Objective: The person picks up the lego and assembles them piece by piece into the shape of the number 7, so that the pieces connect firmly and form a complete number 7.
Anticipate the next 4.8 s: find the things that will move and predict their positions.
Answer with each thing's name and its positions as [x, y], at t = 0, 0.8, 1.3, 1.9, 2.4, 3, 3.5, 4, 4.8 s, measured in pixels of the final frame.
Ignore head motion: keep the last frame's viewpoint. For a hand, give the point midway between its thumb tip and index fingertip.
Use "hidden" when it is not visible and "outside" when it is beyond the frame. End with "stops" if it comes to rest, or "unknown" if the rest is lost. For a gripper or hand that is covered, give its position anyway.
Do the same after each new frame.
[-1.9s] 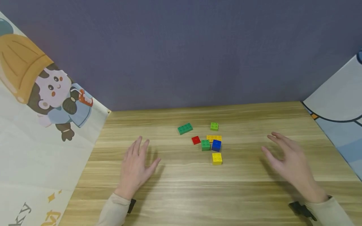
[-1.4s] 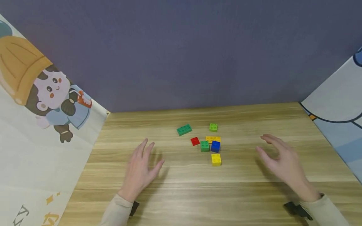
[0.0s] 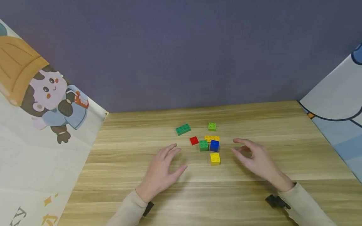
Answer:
left hand: [184, 158] [199, 159] [203, 166] [213, 164] stops
right hand: [236, 147] [229, 146] [223, 153] [219, 150] stops

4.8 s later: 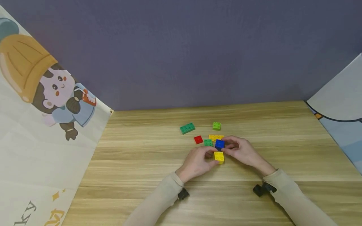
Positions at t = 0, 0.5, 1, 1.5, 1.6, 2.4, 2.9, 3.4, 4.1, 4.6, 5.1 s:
yellow square lego brick: [219, 158] [218, 155] [222, 147] [224, 133] [224, 132] [224, 132] [223, 140] [222, 144] stops
blue square lego brick: [220, 144] [220, 144] [223, 139] [226, 128] [226, 128] [224, 141] [222, 150] [221, 153] stops
left hand: [221, 158] [220, 156] [223, 147] [226, 132] [226, 132] [225, 132] [224, 141] [224, 144] [224, 143] [224, 147] [223, 147]
right hand: [224, 146] [225, 146] [227, 141] [230, 130] [230, 130] [229, 136] [227, 147] [227, 150] stops

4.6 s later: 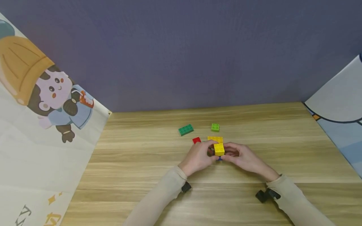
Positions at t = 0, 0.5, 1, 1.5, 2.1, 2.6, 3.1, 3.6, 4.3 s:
left hand: [221, 152] [220, 152] [220, 154] [220, 155] [220, 154] [220, 155] [221, 154] [223, 153] [213, 149]

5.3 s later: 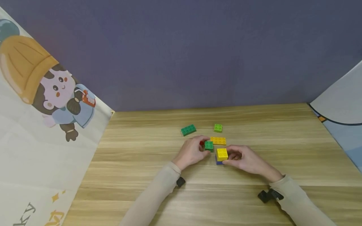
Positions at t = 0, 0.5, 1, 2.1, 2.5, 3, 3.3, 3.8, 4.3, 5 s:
green square lego brick: [209, 146] [209, 146] [209, 146] [210, 139] [215, 131] [212, 144] [221, 121] [220, 126] [217, 128] [223, 122]
left hand: [212, 146] [212, 146] [212, 146] [212, 142] [215, 135] [214, 144] [219, 128] [218, 132] [219, 134] [224, 131]
right hand: [224, 160] [225, 159] [225, 159] [224, 155] [227, 148] [225, 159] [229, 143] [227, 148] [224, 149] [224, 143]

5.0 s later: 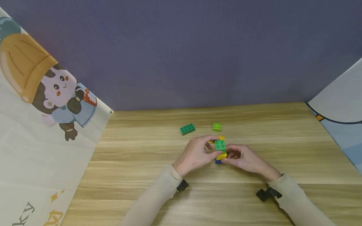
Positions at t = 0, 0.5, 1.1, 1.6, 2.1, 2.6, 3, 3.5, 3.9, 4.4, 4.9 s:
green square lego brick: [220, 146] [222, 150] [222, 157] [223, 157] [226, 149] [224, 154] [223, 158] [223, 157] [224, 155] stops
left hand: [224, 147] [225, 151] [225, 158] [227, 159] [230, 151] [228, 156] [226, 160] [225, 160] [226, 157] [221, 155] [217, 148]
right hand: [223, 159] [223, 163] [223, 167] [224, 167] [227, 159] [227, 161] [228, 162] [226, 163] [228, 159] stops

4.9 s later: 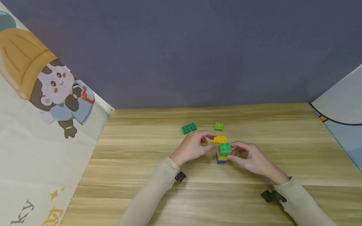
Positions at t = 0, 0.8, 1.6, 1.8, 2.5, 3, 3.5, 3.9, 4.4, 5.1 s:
long yellow lego plate: [219, 139] [219, 139] [219, 139] [220, 139] [220, 139] [221, 136] [219, 134] [218, 132] stops
left hand: [218, 142] [223, 138] [222, 139] [223, 139] [222, 139] [223, 137] [224, 134] [223, 133] [220, 133] [219, 135]

